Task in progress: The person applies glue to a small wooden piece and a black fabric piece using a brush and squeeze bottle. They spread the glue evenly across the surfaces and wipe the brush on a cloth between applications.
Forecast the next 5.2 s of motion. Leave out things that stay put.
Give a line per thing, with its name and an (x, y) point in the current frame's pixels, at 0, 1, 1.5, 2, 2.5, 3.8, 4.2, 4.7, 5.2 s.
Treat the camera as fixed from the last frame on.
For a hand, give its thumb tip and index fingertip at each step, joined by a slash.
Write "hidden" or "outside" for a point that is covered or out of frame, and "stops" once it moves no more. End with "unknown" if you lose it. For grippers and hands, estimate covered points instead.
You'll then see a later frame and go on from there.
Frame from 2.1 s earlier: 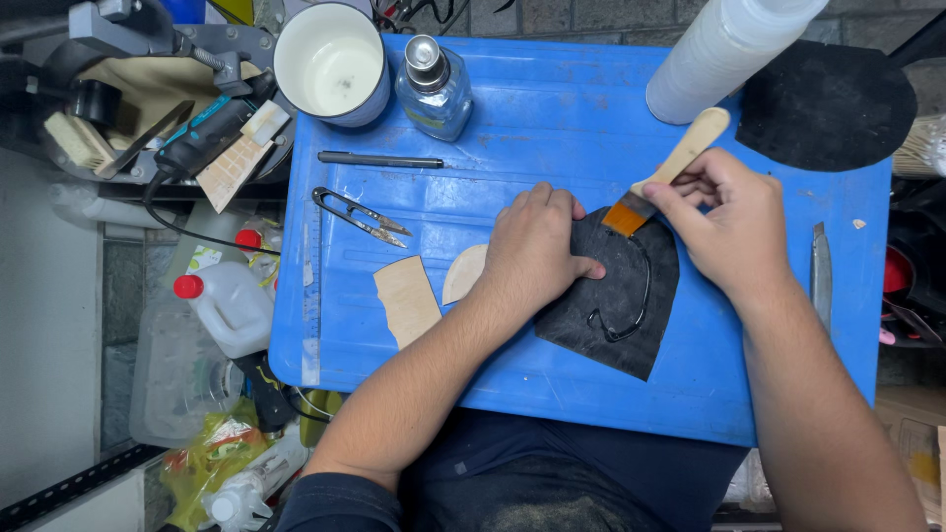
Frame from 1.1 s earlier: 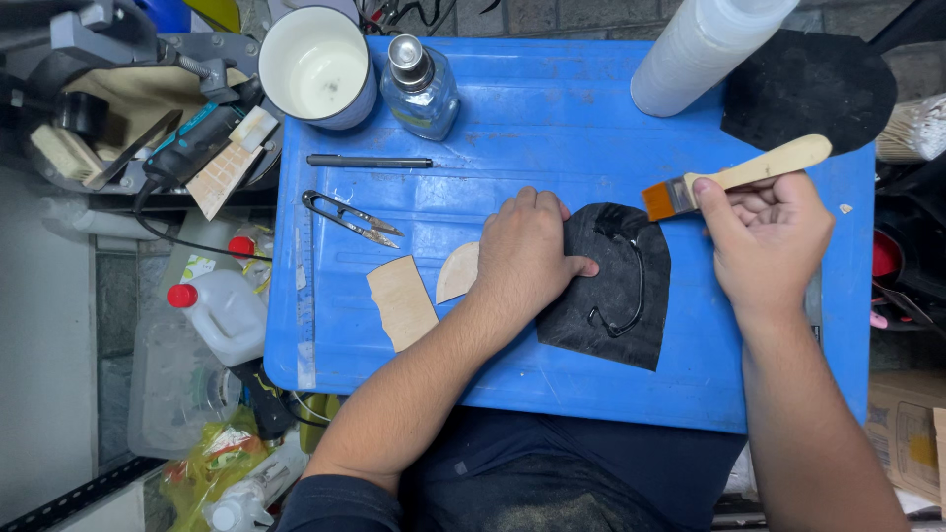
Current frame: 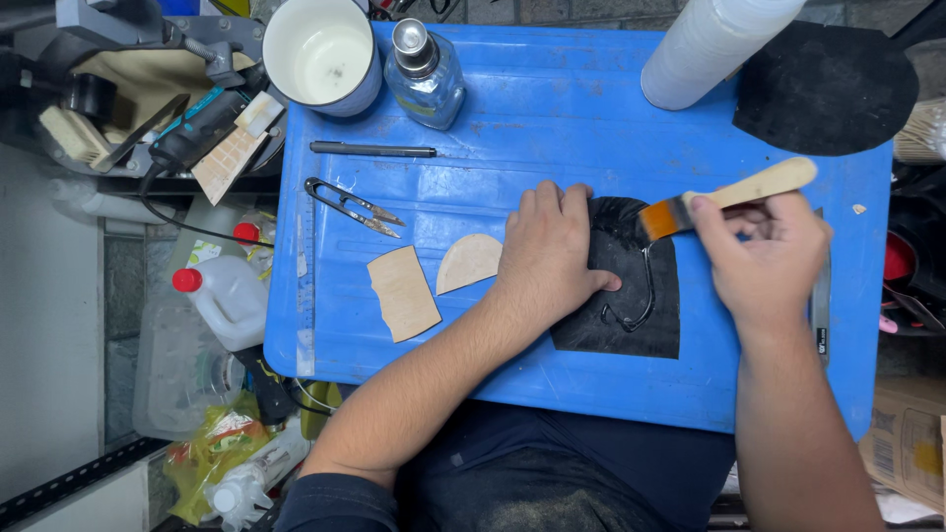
flat brush with wooden handle and orange bristles: (727, 197) (723, 199) (738, 174) (698, 205) (746, 187) (731, 184) (703, 212) (749, 190) (782, 215)
black arch-shaped fabric piece: (618, 279) (609, 277) (612, 274) (615, 279) (625, 280) (626, 281) (622, 265) (625, 265) (619, 256)
left hand: (615, 287)/(583, 191) (543, 254)/(522, 261) (548, 283)/(512, 255) (583, 338)/(541, 263) (576, 350)/(620, 208) (624, 348)/(573, 231) (636, 334)/(565, 232) (644, 329)/(559, 235) (644, 322)/(549, 238)
right hand: (698, 200)/(717, 191) (687, 202)/(706, 191) (697, 185)/(717, 179) (676, 215)/(694, 198) (708, 194)/(729, 185) (703, 184)/(724, 177) (690, 213)/(708, 198) (712, 186)/(730, 177) (725, 206)/(736, 207)

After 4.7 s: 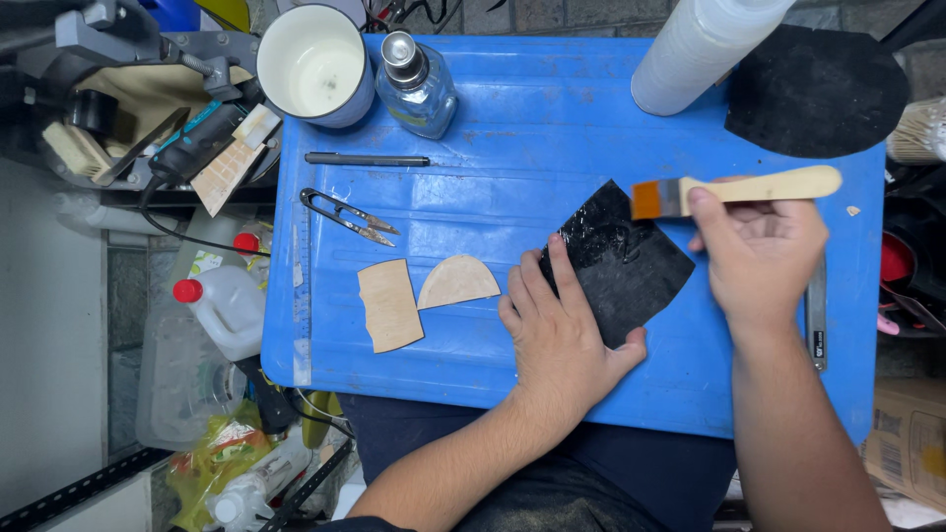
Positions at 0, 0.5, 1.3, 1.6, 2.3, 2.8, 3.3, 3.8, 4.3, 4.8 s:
flat brush with wooden handle and orange bristles: (736, 189) (769, 214) (791, 240) (688, 238) (724, 244) (823, 206) (703, 187) (690, 139) (678, 130) (773, 194)
black arch-shaped fabric piece: (615, 267) (609, 259) (609, 266) (596, 273) (625, 294) (617, 292) (598, 276) (597, 264) stops
white plastic glue squeeze bottle: (707, 41) (707, 41) (707, 41) (707, 41) (707, 41) (707, 41) (707, 41) outside (691, 21) (779, 103)
left hand: (637, 331)/(548, 240) (637, 323)/(538, 243) (574, 289)/(567, 191) (592, 203)/(633, 185) (630, 318)/(606, 202) (616, 310)/(564, 216) (574, 245)/(511, 183) (533, 203)/(524, 168) (545, 195)/(530, 164) (586, 219)/(575, 207)
right hand: (699, 186)/(717, 177) (712, 206)/(723, 207) (749, 235)/(783, 230) (660, 234)/(699, 221) (705, 242)/(740, 228) (783, 196)/(832, 184) (815, 79)/(643, 110) (773, 32)/(633, 67) (749, 18)/(649, 37) (790, 110)/(747, 119)

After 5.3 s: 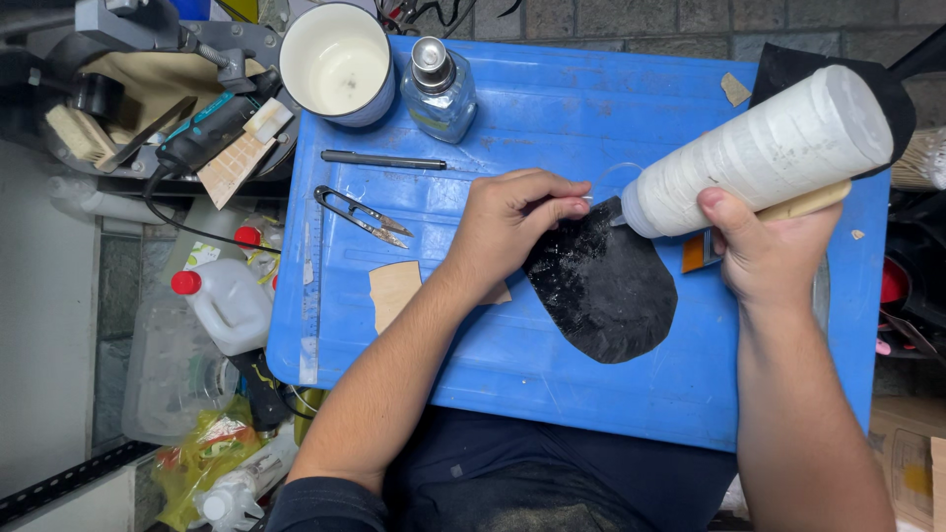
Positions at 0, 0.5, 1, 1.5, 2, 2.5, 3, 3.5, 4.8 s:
flat brush with wooden handle and orange bristles: (766, 219) (768, 220) (802, 237) (781, 251) (765, 244) (756, 242) (729, 244) (724, 144) (664, 236)
white plastic glue squeeze bottle: (761, 155) (762, 153) (780, 178) (746, 210) (754, 182) (764, 173) (742, 163) (766, 54) (731, 77)
left hand: (578, 204)/(583, 192) (576, 199)/(589, 182) (588, 227)/(600, 214) (571, 282)/(580, 270) (582, 278)/(587, 263) (595, 282)/(598, 267) (597, 227)/(592, 208) (601, 282)/(574, 213) (601, 295)/(583, 210)
right hand: (707, 189)/(745, 160) (703, 182)/(738, 161) (722, 214)/(764, 163) (699, 250)/(722, 189) (726, 212)/(733, 179) (748, 193)/(735, 177) (801, 147)/(729, 158) (788, 71)/(646, 109) (643, 239)/(660, 225)

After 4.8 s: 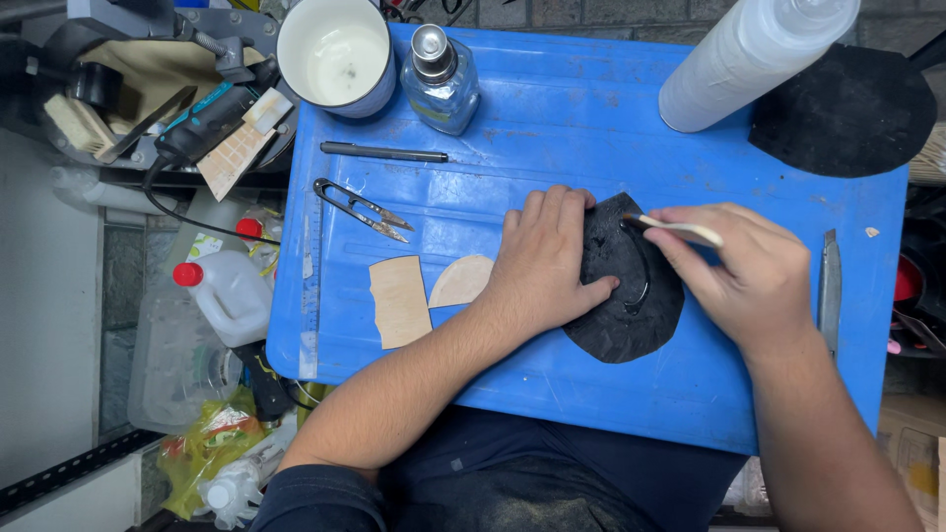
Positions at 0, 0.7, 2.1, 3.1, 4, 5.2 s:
flat brush with wooden handle and orange bristles: (673, 228) (679, 181) (691, 204) (756, 225) (755, 235) (811, 267)
black arch-shaped fabric piece: (618, 278) (617, 285) (612, 278) (616, 289) (613, 305) (633, 327)
left hand: (607, 288)/(589, 201) (605, 295)/(591, 206) (603, 290)/(580, 202) (611, 300)/(554, 202) (612, 306)/(561, 216) (647, 343)/(657, 206)
right hand: (651, 230)/(668, 216) (672, 180)/(686, 164) (691, 199)/(707, 187) (723, 215)/(733, 214) (720, 225)/(733, 221) (789, 253)/(802, 256)

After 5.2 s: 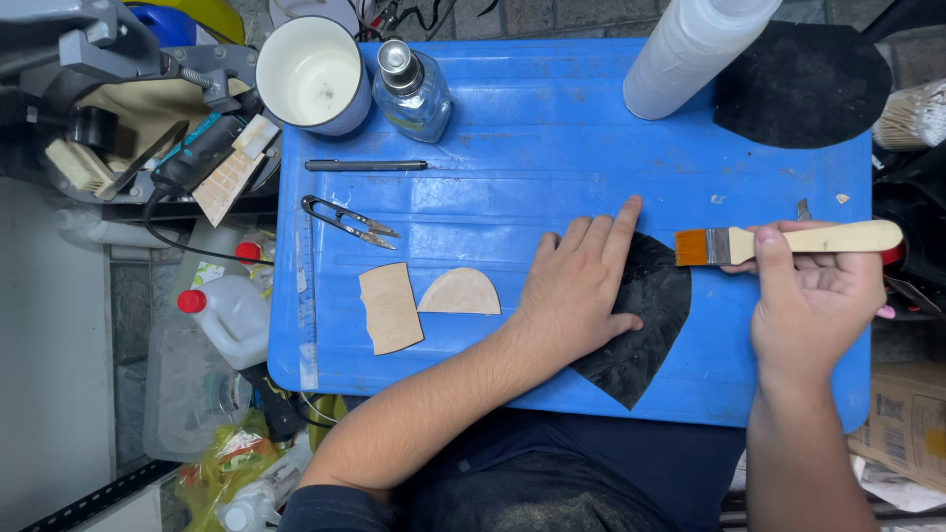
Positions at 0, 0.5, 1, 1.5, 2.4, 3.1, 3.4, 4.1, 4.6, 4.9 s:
flat brush with wooden handle and orange bristles: (788, 241) (756, 217) (714, 182) (694, 158) (640, 235) (633, 252) (661, 242) (662, 288) (644, 301) (683, 259)
black arch-shaped fabric piece: (622, 316) (624, 332) (582, 256) (582, 258) (572, 258) (584, 262) (594, 265) stops
left hand: (639, 331)/(632, 196) (642, 334)/(614, 190) (578, 261)/(532, 142) (581, 272)/(523, 152) (561, 290)/(521, 146) (567, 342)/(565, 188) (570, 344)/(568, 190) stops
right hand: (765, 229)/(778, 231) (732, 209)/(747, 203) (693, 175)/(708, 173) (664, 151)/(679, 148) (613, 221)/(638, 224) (625, 257)/(628, 252) (640, 237)/(641, 235) (624, 260)/(627, 265) (627, 293)/(629, 290) (680, 255)/(680, 248)

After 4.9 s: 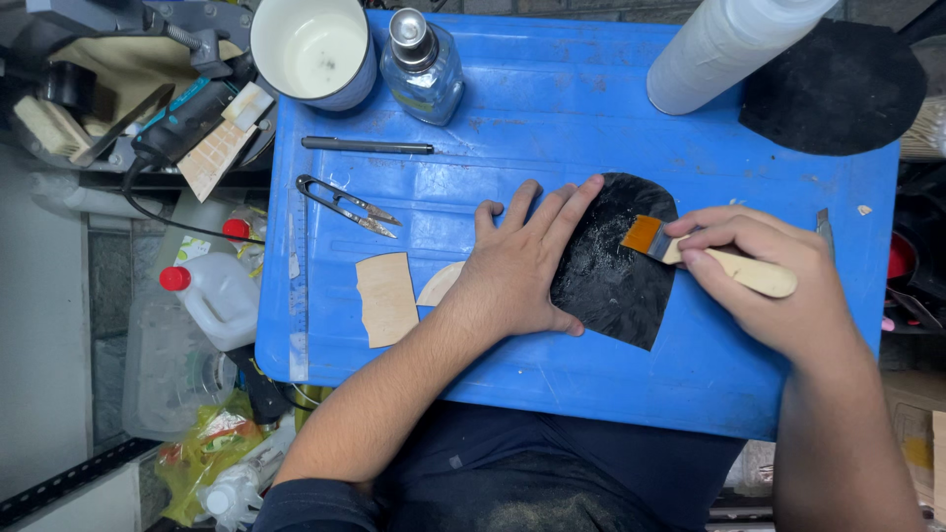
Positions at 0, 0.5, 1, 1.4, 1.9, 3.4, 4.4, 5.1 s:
flat brush with wooden handle and orange bristles: (708, 259) (783, 235) (796, 283) (740, 332) (732, 343) (778, 240) (721, 249) (715, 249)
black arch-shaped fabric piece: (612, 260) (617, 259) (615, 258) (618, 260) (616, 259) (610, 256) (569, 252) (567, 244)
left hand: (576, 341)/(595, 181) (577, 342)/(596, 177) (574, 343)/(594, 180) (574, 344)/(596, 181) (575, 345)/(594, 182) (544, 197)/(528, 166) (461, 144)/(541, 153) (466, 146)/(502, 146)
right hand: (705, 255)/(705, 247) (748, 222)/(755, 228) (760, 267)/(765, 269) (737, 314)/(743, 311) (729, 324)/(737, 321) (768, 251)/(732, 233) (690, 203)/(650, 189) (670, 199)/(648, 178)

